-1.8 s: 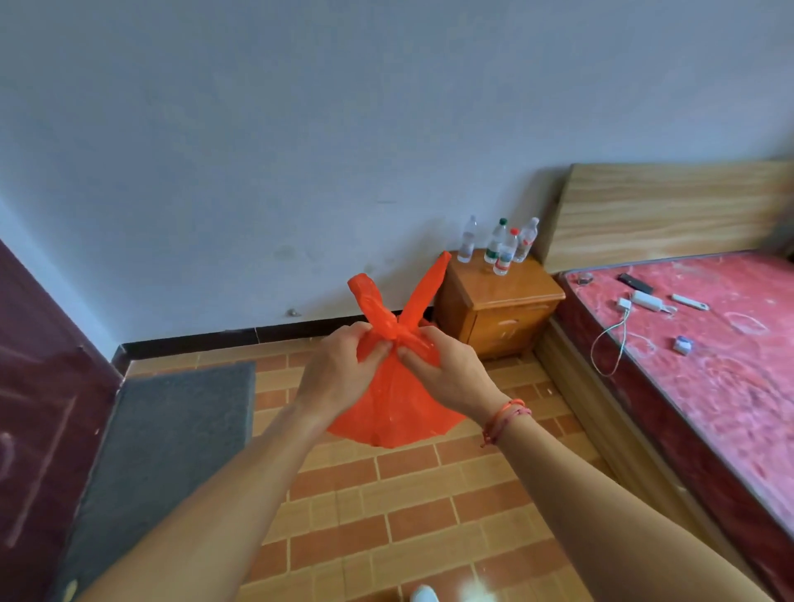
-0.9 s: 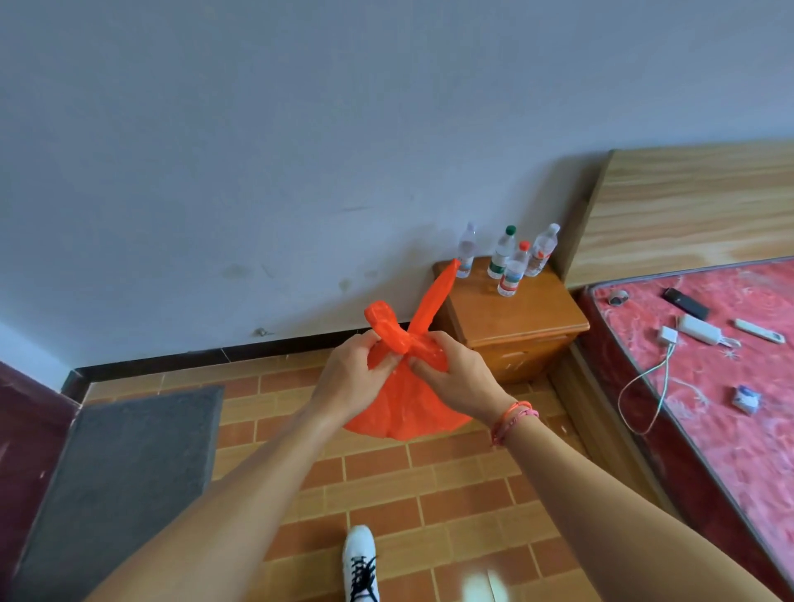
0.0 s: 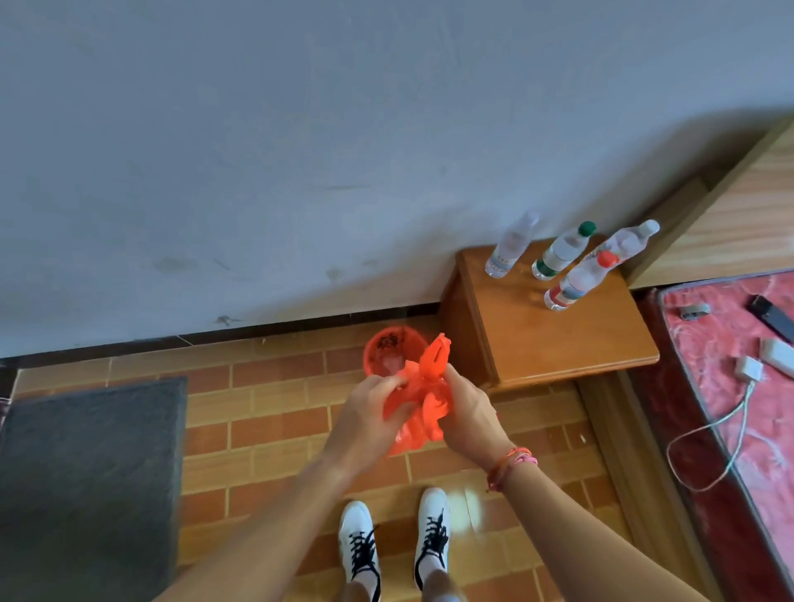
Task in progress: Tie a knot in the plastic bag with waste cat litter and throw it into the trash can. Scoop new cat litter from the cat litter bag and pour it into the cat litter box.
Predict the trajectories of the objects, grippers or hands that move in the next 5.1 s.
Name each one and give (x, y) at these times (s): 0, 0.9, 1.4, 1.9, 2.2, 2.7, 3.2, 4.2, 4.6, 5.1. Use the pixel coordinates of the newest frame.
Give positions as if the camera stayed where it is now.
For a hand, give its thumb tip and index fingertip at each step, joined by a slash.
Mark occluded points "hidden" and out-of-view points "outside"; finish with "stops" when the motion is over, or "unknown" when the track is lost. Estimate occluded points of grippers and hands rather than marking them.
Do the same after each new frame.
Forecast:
knotted red plastic bag: (419, 400) (404, 347) (400, 358) (399, 361) (400, 360) (400, 360) (400, 360) (400, 360) hidden hidden
left hand: (414, 401)/(415, 376) (393, 352)/(388, 338) (391, 369)/(387, 357) (391, 366)/(390, 349) (390, 361)/(384, 343) (390, 329)/(371, 305) (397, 270)/(355, 224) (139, 270)/(51, 217) outside unknown
right hand: (432, 403)/(419, 370) (432, 390)/(434, 388) (402, 364)/(404, 352) (398, 364)/(405, 355) (401, 359)/(406, 345) (407, 329)/(415, 310) (447, 270)/(461, 222) (301, 207)/(297, 120) outside outside

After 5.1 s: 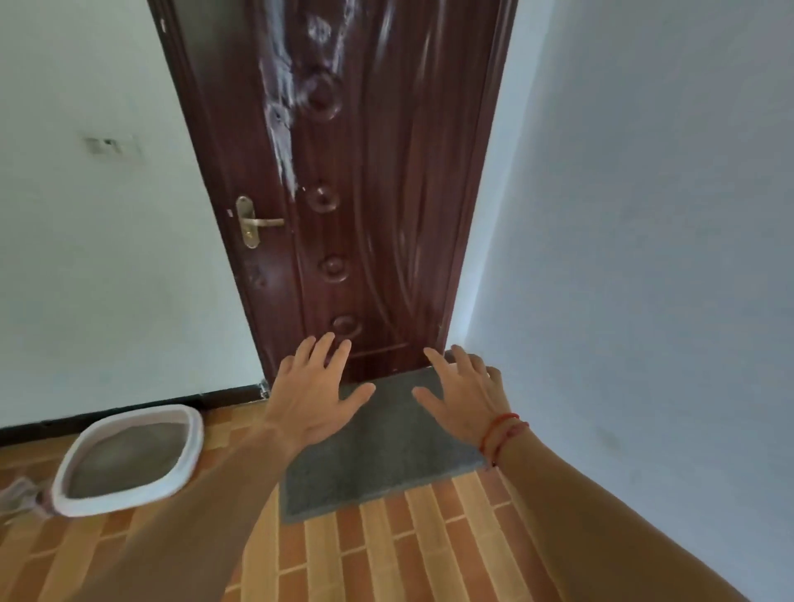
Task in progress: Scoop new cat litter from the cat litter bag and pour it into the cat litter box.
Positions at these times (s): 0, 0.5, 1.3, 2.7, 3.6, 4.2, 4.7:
left hand: (370, 382)/(344, 341) (222, 471)/(166, 449) outside outside outside outside outside
right hand: (415, 383)/(427, 346) (274, 433)/(265, 389) outside outside outside outside outside

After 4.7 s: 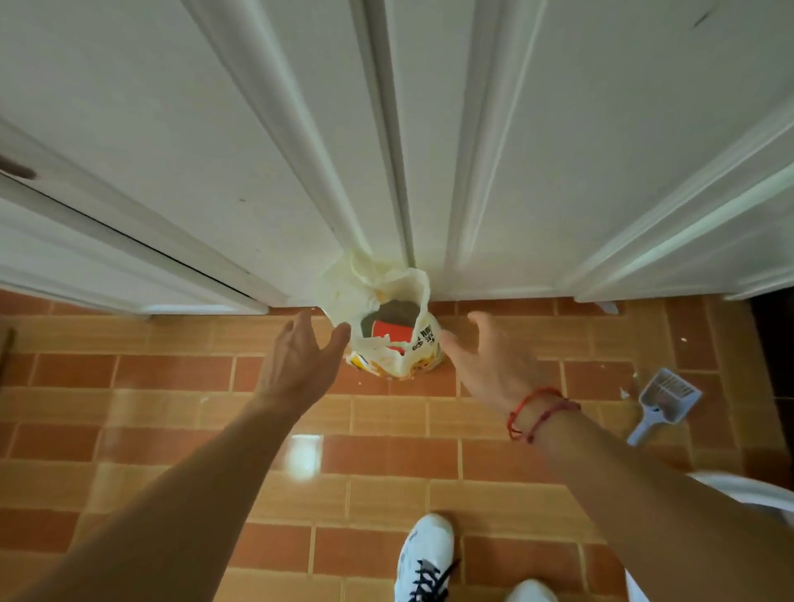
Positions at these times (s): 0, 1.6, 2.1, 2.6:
pale yellow cat litter bag: (385, 323) (473, 381) (574, 443) (577, 455)
red paper cup: (392, 333) (504, 398) (630, 473) (632, 491)
left hand: (345, 322)/(319, 316) (425, 359)/(424, 387) (564, 422)/(548, 436) (577, 441)/(564, 458)
right hand: (439, 327)/(465, 309) (594, 414)/(600, 432) (748, 522)/(734, 536) (733, 538)/(717, 547)

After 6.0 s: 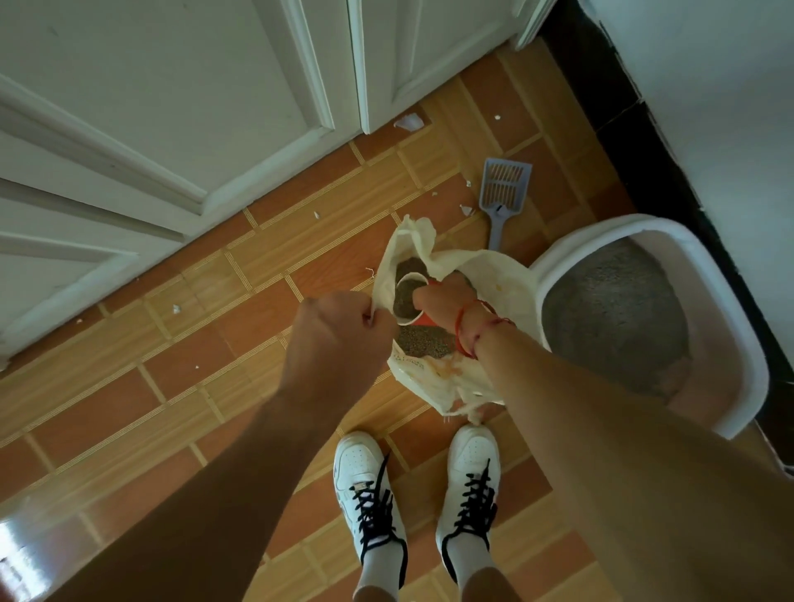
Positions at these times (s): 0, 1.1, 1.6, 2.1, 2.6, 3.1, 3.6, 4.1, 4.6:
pale yellow cat litter bag: (444, 320) (462, 326) (472, 326) (482, 333) (484, 336) (465, 332) (452, 348) (433, 328) (442, 317)
red paper cup: (422, 304) (679, 303) (769, 420) outside outside outside (505, 311) (422, 315) hidden
left hand: (374, 307)/(362, 345) (386, 314)/(389, 355) (413, 310)/(408, 352) (433, 323)/(420, 361) (429, 325)/(423, 370) (394, 318)/(393, 363) (364, 316)/(364, 356) (355, 318)/(352, 366) (376, 313)/(364, 356)
right hand: (421, 310)/(423, 306) (693, 313)/(684, 294) (752, 413)/(768, 412) outside outside outside (516, 301)/(502, 292) (423, 325)/(443, 307) (434, 289)/(443, 278)

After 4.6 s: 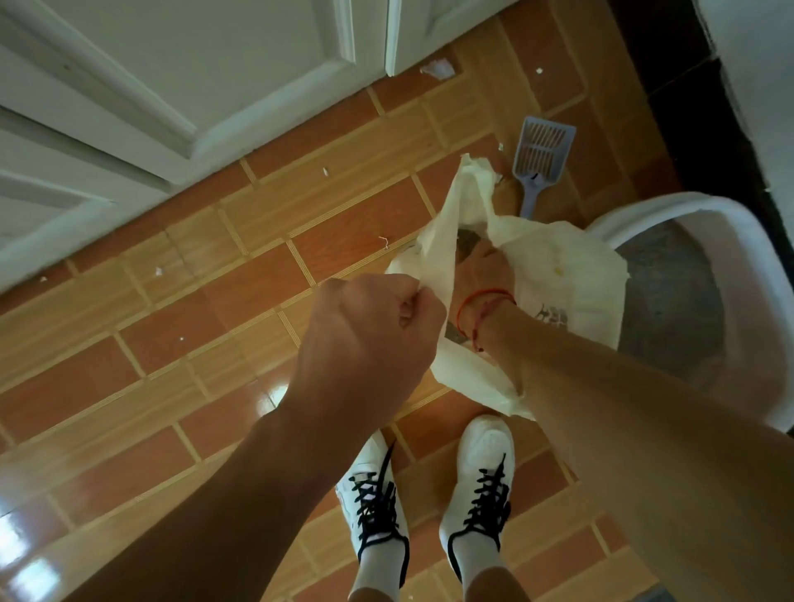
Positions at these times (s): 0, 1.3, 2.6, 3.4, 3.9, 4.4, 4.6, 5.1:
pale yellow cat litter bag: (509, 292) (507, 338) (537, 312) (540, 313) (536, 304) (505, 294) (508, 300) (505, 288)
red paper cup: hidden (526, 299) outside outside outside (520, 323) (465, 313) hidden
left hand: (420, 282)/(400, 337) (414, 287)/(417, 346) (467, 284)/(450, 342) (464, 287)/(453, 353) (443, 279)/(440, 343) (422, 281)/(430, 335) (414, 281)/(416, 332) (397, 290)/(391, 333)
right hand: (467, 262)/(475, 251) (561, 308)/(535, 245) outside unknown

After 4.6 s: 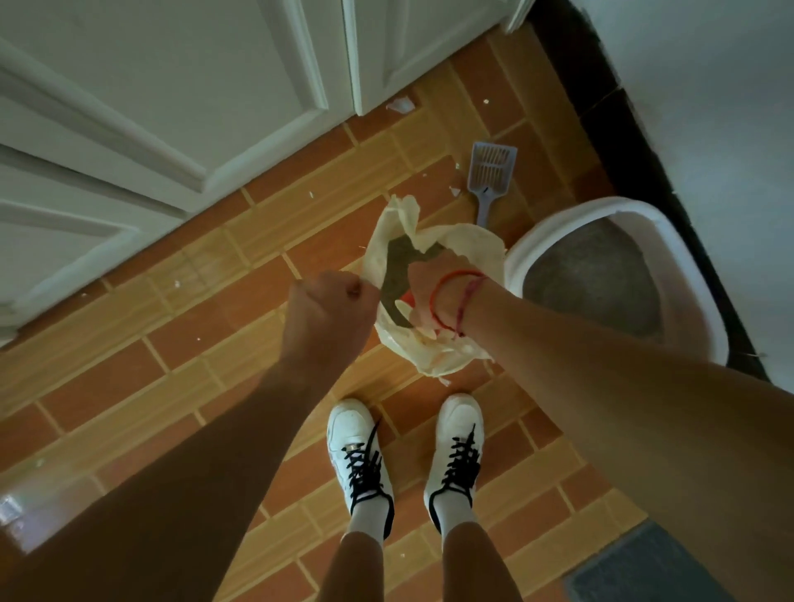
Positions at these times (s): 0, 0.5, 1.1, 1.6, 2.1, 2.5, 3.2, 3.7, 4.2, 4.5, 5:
pale yellow cat litter bag: (424, 288) (423, 280) (428, 294) (427, 290) (428, 308) (447, 294) (445, 291) (456, 294) (456, 294) (451, 293) (445, 289)
red paper cup: (408, 300) hidden hidden (406, 300) (462, 276) (597, 263) (718, 329) (781, 364) (787, 363) (786, 349) (680, 234)
left hand: (361, 279)/(364, 312) (352, 285)/(350, 315) (359, 302)/(346, 336) (355, 285)/(355, 323) (369, 286)/(372, 323) (384, 289)/(390, 328) (392, 282)/(386, 314) (410, 285)/(402, 316) (408, 285)/(403, 316) (395, 285)/(392, 318) (373, 285)/(377, 319)

